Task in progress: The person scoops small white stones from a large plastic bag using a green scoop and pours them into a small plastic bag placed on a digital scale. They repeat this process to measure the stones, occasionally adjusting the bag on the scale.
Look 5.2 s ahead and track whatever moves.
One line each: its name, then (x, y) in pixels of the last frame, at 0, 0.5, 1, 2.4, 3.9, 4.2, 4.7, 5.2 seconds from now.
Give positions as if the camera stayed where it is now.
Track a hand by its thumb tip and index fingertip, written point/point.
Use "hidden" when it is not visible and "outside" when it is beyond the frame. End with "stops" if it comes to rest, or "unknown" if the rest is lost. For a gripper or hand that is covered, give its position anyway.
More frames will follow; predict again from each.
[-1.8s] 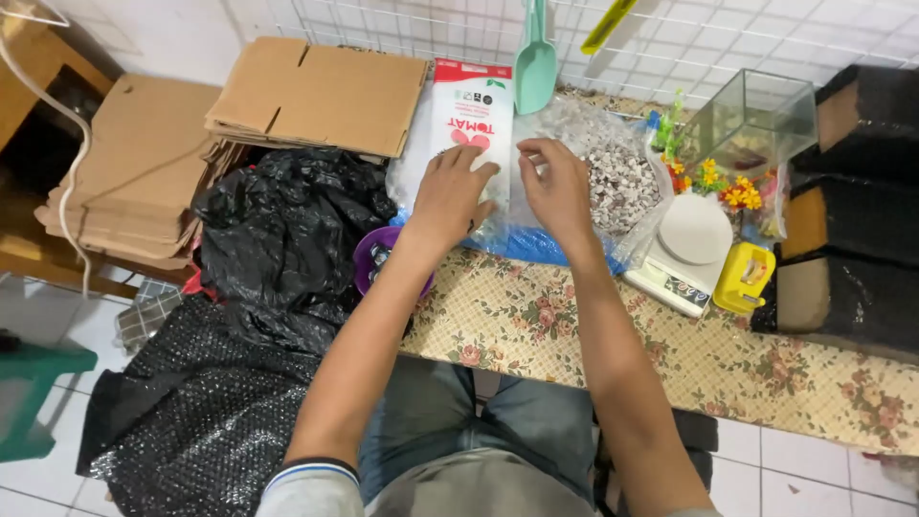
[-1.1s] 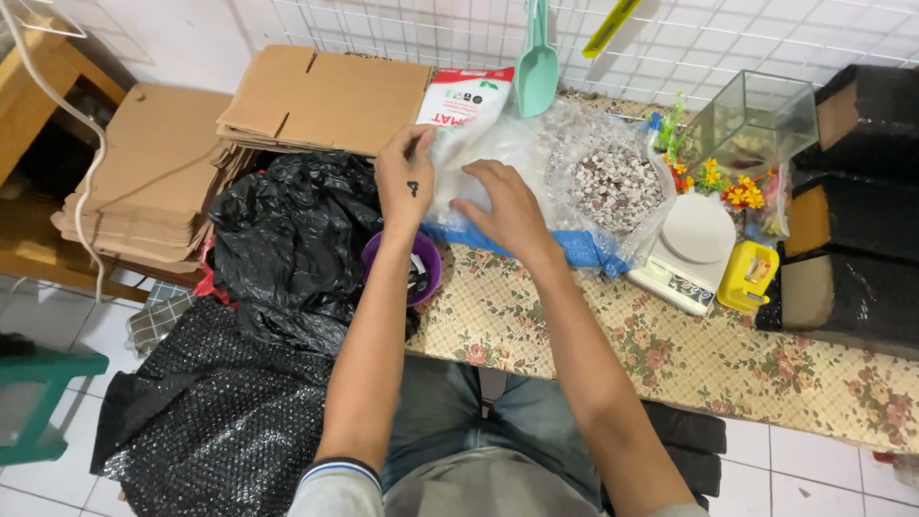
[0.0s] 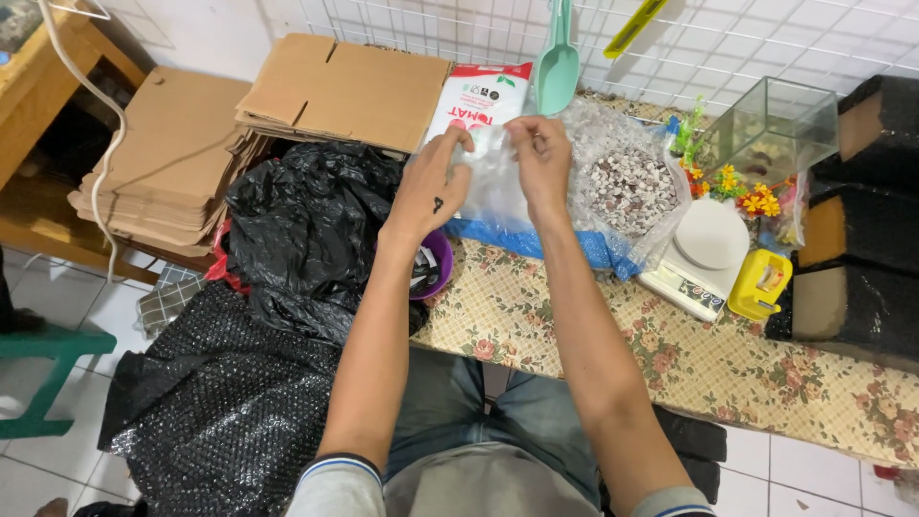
small clear plastic bag: (495, 146) (517, 156) (594, 138) (613, 161) (596, 200) (585, 195) (594, 194) (589, 185)
left hand: (460, 169)/(470, 153) (471, 170)/(496, 133) (523, 188)/(496, 114) (552, 144)/(556, 130) (576, 153)/(583, 136) (553, 146)/(555, 138) (597, 166)/(578, 113) (570, 144)/(563, 162)
right hand: (515, 128)/(509, 126) (541, 89)/(558, 53) (652, 100)/(687, 62) (676, 155)/(682, 154) (593, 179)/(599, 170) (586, 202)/(596, 188) (609, 173)/(618, 186) (608, 188)/(614, 181)

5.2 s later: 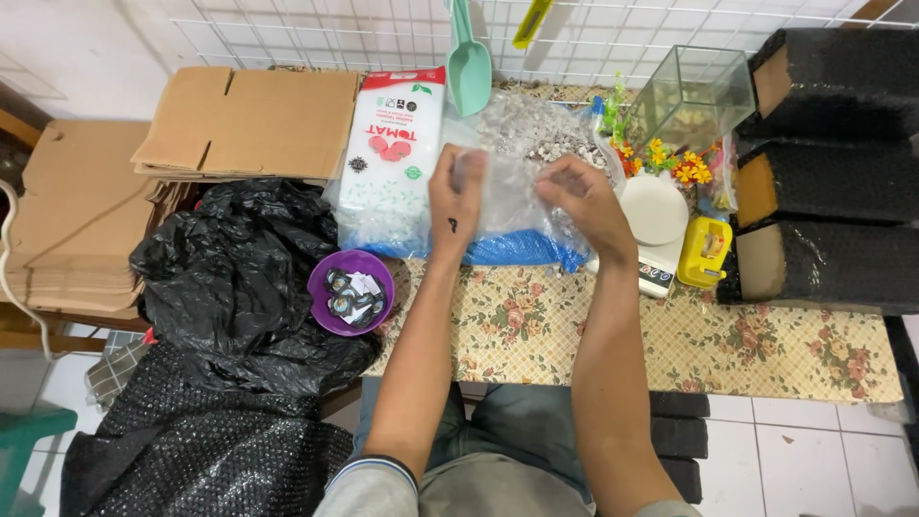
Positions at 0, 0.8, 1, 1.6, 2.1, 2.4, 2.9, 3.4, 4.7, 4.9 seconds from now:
small clear plastic bag: (511, 187) (632, 124) (526, 125) (509, 126) (494, 158) (490, 148) (499, 169) (514, 173) (456, 145) (431, 151)
left hand: (481, 150)/(480, 168) (508, 159)/(513, 151) (530, 169)/(530, 151) (474, 153)/(484, 143) (467, 146)/(461, 130) (490, 168)/(466, 144) (473, 167)/(480, 153) (503, 186)/(489, 160) (439, 153)/(437, 123) (416, 158)/(408, 138)
right hand: (531, 187)/(537, 177) (615, 149)/(619, 145) (530, 155)/(521, 135) (494, 176)/(491, 174) (520, 158)/(523, 146) (490, 174)/(493, 164) (523, 154)/(524, 146) (534, 157)/(541, 144) (511, 122)/(519, 119) (460, 72)/(471, 54)

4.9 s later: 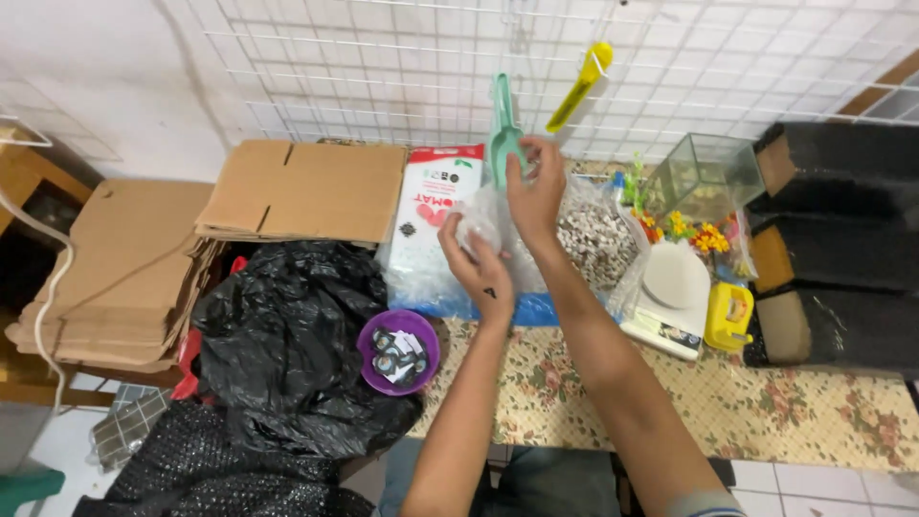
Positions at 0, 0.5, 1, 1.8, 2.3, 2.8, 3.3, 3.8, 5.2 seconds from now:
small clear plastic bag: (485, 223) (489, 228) (530, 223) (557, 230) (568, 217) (576, 223) (564, 231) (550, 219) (576, 232)
mint green plastic scoop: (505, 142) (520, 130) (588, 219) (660, 235) (623, 235) (660, 230) (606, 225) (664, 226) (633, 237)
left hand: (472, 229)/(464, 211) (479, 231)/(470, 211) (536, 231)/(522, 205) (572, 233)/(564, 212) (584, 238)/(568, 217) (592, 248)/(576, 224) (583, 244)/(568, 201) (572, 224)/(549, 199) (592, 259)/(568, 194)
right hand: (511, 155)/(521, 141) (500, 128)/(532, 95) (585, 197)/(624, 179) (704, 209)/(736, 212) (661, 209)/(699, 217) (707, 214)/(739, 227) (649, 218)/(684, 210) (711, 208)/(762, 205) (691, 222)/(706, 227)

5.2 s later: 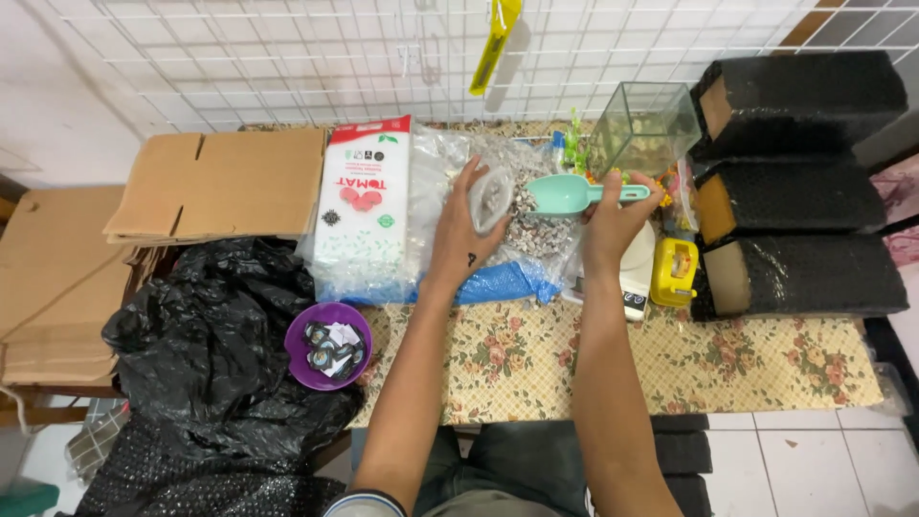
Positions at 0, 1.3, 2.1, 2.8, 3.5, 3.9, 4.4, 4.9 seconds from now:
small clear plastic bag: (491, 197) (465, 187) (470, 201) (468, 195) (469, 180) (464, 181) (461, 187) (483, 206)
mint green plastic scoop: (569, 194) (559, 184) (560, 187) (520, 202) (522, 197) (492, 158) (535, 187) (542, 213)
left hand: (511, 223)/(477, 157) (487, 198)/(461, 154) (483, 225)/(486, 179) (477, 197)/(477, 172) (479, 181)/(479, 155) (472, 183)/(473, 162) (472, 191)/(473, 171) (506, 228)/(481, 174)
right hand: (617, 173)/(635, 177) (594, 167)/(606, 170) (589, 166)/(605, 173) (550, 234)/(536, 226) (548, 210)/(533, 197) (504, 180)/(488, 166) (571, 211)/(554, 203) (586, 238)/(559, 225)

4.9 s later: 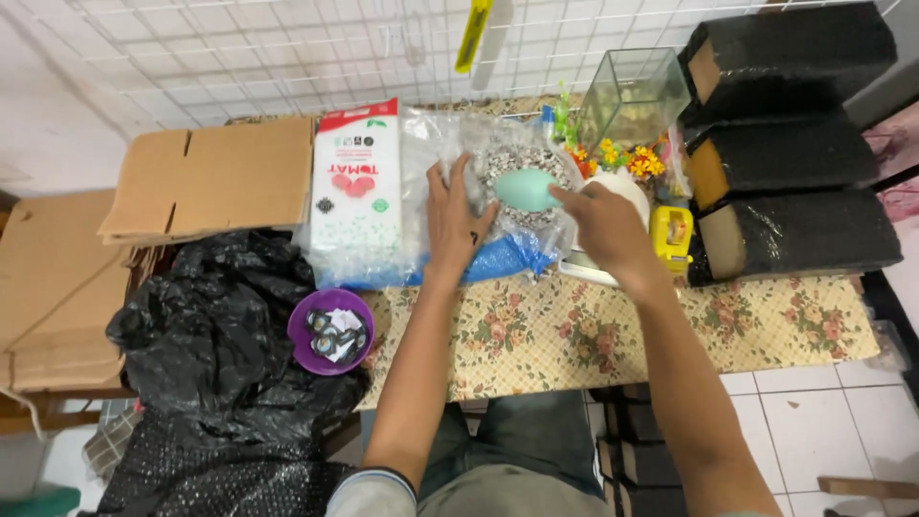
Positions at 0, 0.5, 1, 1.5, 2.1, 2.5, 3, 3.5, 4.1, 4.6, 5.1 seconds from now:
small clear plastic bag: (472, 187) (469, 185) (446, 189) (468, 182) (460, 172) (466, 177) stops
mint green plastic scoop: (533, 190) (590, 191) (561, 186) (569, 182) (575, 177) (530, 148) (502, 154) (560, 166) (562, 179) (596, 166) (520, 158)
left hand: (497, 207)/(468, 154) (492, 179)/(478, 160) (443, 185)/(450, 187) (485, 176)/(474, 176) (463, 173)/(446, 140) (467, 182)/(455, 137) (462, 183)/(453, 139) (454, 184)/(460, 152) (464, 174)/(462, 150) (468, 174)/(461, 150) (464, 173)/(461, 142)
right hand: (577, 213)/(550, 201) (627, 170)/(630, 195) (593, 167)/(598, 161) (621, 178)/(605, 184) (628, 175)/(614, 179) (587, 133)/(573, 142) (538, 137)/(531, 145) (602, 153)/(597, 162) (612, 165)/(605, 181) (665, 164)/(648, 178) (581, 140)/(576, 155)

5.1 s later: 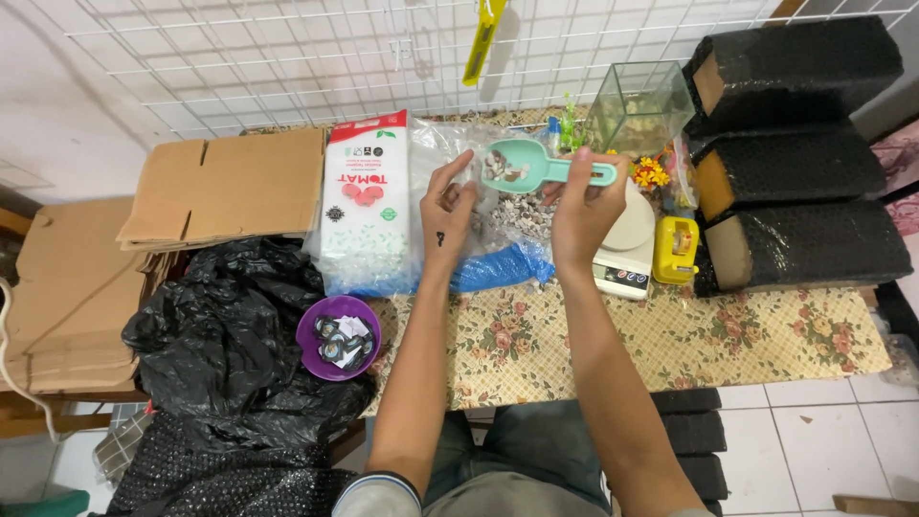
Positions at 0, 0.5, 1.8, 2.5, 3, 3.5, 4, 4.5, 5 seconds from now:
mint green plastic scoop: (527, 167) (507, 165) (587, 186) (587, 190) (560, 163) (508, 169) (571, 193) (550, 198) (572, 190)
left hand: (471, 181)/(469, 151) (465, 183)/(465, 157) (462, 178)/(482, 178) (481, 184)/(477, 157) (476, 180)/(476, 152) (454, 189)/(457, 147) (494, 216)/(493, 162) (496, 200)/(489, 178) (474, 176)/(460, 151)
right hand: (586, 149)/(581, 164) (525, 165)/(528, 165) (633, 175)/(622, 185) (651, 186)/(642, 193) (637, 157)/(623, 165) (525, 181)/(532, 178) (632, 176)/(622, 184) (589, 174)/(589, 191) (634, 179)/(626, 193)

